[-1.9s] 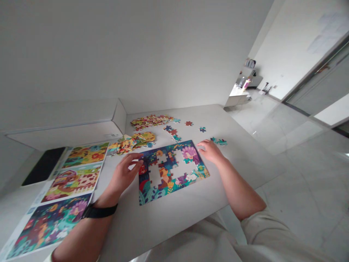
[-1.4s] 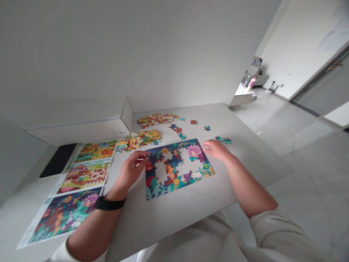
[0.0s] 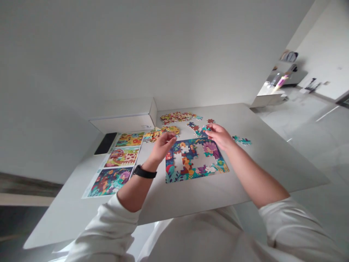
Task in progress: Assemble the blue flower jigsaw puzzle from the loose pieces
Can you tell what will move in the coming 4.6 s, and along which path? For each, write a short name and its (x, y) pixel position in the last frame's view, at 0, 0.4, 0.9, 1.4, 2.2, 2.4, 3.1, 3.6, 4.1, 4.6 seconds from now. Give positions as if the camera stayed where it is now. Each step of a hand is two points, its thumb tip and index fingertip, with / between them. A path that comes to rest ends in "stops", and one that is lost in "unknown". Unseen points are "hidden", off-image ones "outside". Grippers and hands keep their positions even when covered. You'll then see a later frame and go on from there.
teal and navy puzzle piece: (206, 130) (189, 149) (188, 145) (190, 144) (199, 140) (199, 137) (199, 142) (196, 146) (198, 148) (199, 148)
left hand: (177, 138)/(175, 137) (189, 151)/(185, 149) (186, 148)/(183, 147) (188, 148)/(185, 147) (193, 145)/(190, 141) (196, 139)/(193, 137) (198, 148)/(197, 141) (195, 149)/(197, 145) (197, 150)/(199, 147) (196, 150)/(199, 147)
right hand: (204, 133)/(205, 129) (189, 150)/(193, 147) (189, 149)/(191, 146) (192, 147)/(193, 143) (202, 140)/(204, 138) (200, 141)/(203, 139) (202, 141)/(201, 139) (207, 138)/(206, 136) (207, 140)/(205, 140) (206, 142)/(203, 141)

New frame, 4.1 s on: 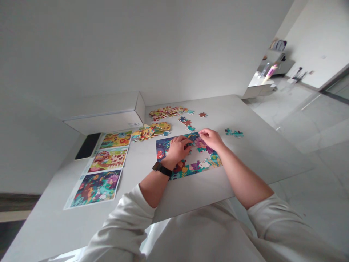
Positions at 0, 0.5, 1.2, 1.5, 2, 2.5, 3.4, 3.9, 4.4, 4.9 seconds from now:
left hand: (189, 146)/(192, 142) (189, 146)/(192, 143) (189, 145)/(190, 142) (189, 145)/(190, 143) (168, 131)/(169, 126) (163, 159)/(162, 148) (161, 152)/(161, 144) (158, 149)/(160, 146) stops
right hand: (200, 135)/(198, 135) (198, 137)/(196, 136) (195, 143)/(193, 143) (195, 142)/(193, 141) (196, 141)/(194, 142) (203, 138)/(201, 137) (206, 139)/(204, 135) (204, 138)/(203, 135) (196, 128)/(197, 126) (194, 131)/(193, 126)

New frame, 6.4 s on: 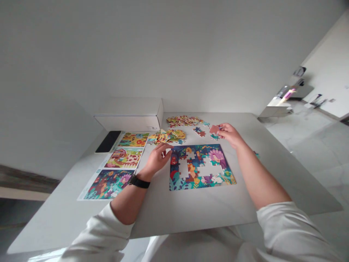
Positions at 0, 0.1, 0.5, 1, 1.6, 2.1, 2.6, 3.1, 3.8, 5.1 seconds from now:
reddish-brown puzzle piece: (214, 130) (212, 130) (199, 134) (197, 135) (198, 134) (198, 134) (198, 134) (196, 139) (196, 141) (195, 147)
left hand: (171, 151)/(173, 148) (173, 146)/(174, 143) (192, 125)/(189, 123) (195, 135)/(190, 136) (194, 134)/(192, 135) (195, 135)/(191, 138) (191, 132)/(187, 134) (195, 135)/(191, 138) (194, 134)/(190, 136) (198, 140)/(192, 143)
right hand: (216, 132)/(218, 127) (214, 133)/(216, 127) (202, 136)/(201, 126) (203, 135)/(201, 127) (202, 135)/(202, 132) (201, 136)/(202, 133) (201, 136)/(202, 133) (199, 137)/(198, 135) (198, 138)/(197, 136) (197, 144)/(194, 138)

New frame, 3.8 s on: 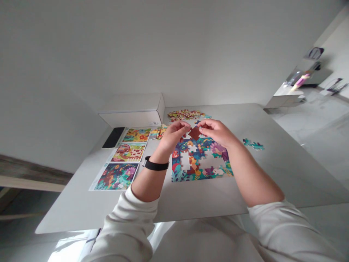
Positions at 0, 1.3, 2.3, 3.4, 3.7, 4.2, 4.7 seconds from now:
reddish-brown puzzle piece: (195, 133) (194, 140) (194, 131) (194, 136) (193, 134) (195, 130) (201, 138)
left hand: (192, 126)/(188, 128) (196, 132)/(192, 136) (191, 128)/(186, 124) (192, 133)/(189, 133) (190, 131)/(187, 132) (193, 135)/(189, 132) (196, 140)/(196, 139)
right hand: (197, 130)/(196, 128) (196, 136)/(193, 131) (196, 133)/(195, 125) (196, 132)/(195, 125) (196, 134)/(194, 128) (198, 131)/(196, 125) (207, 136)/(205, 137)

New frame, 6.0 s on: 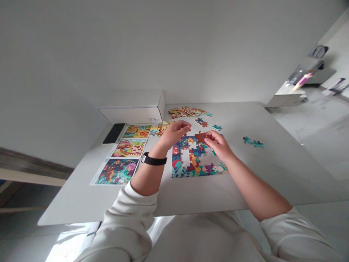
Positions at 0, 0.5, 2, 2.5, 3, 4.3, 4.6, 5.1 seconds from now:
reddish-brown puzzle piece: (201, 138) (190, 153) (186, 162) stops
left hand: (192, 128)/(191, 129) (188, 149)/(188, 149) (182, 161)/(183, 160) (182, 161)/(183, 158) (182, 163)/(183, 160) (185, 163)/(186, 160) (186, 163)/(186, 161) (180, 147)/(181, 143)
right hand: (203, 139)/(204, 138) (193, 151)/(192, 150) (192, 159)/(188, 157) (192, 158)/(189, 156) (194, 162)/(190, 163) (195, 157)/(191, 159) (196, 155)/(193, 157) (218, 139)/(217, 136)

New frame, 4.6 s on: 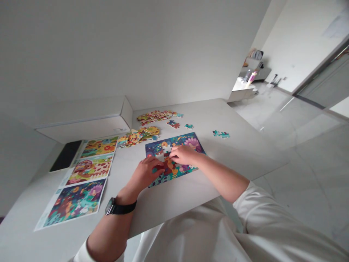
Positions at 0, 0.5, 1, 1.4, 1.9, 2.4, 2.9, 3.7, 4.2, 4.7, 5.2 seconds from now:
teal and purple puzzle piece: (216, 133) (216, 133) (216, 133) (216, 133) (216, 133) (177, 139) (160, 153) stops
left hand: (163, 169)/(163, 166) (151, 154)/(153, 150) (150, 155)/(150, 151) (151, 155)/(152, 152) (151, 155)/(153, 151) (154, 153)/(154, 150) (162, 155)/(159, 159) (157, 152)/(156, 154) (157, 153)/(155, 156) stops
right hand: (172, 158)/(170, 160) (191, 138)/(190, 136) (194, 140)/(195, 136) (221, 129)/(220, 127) (217, 137)/(218, 133) (182, 139)/(182, 133) (166, 152)/(165, 147) (167, 154)/(166, 146) (165, 157)/(164, 149) (167, 150)/(167, 143) (167, 152)/(166, 146)

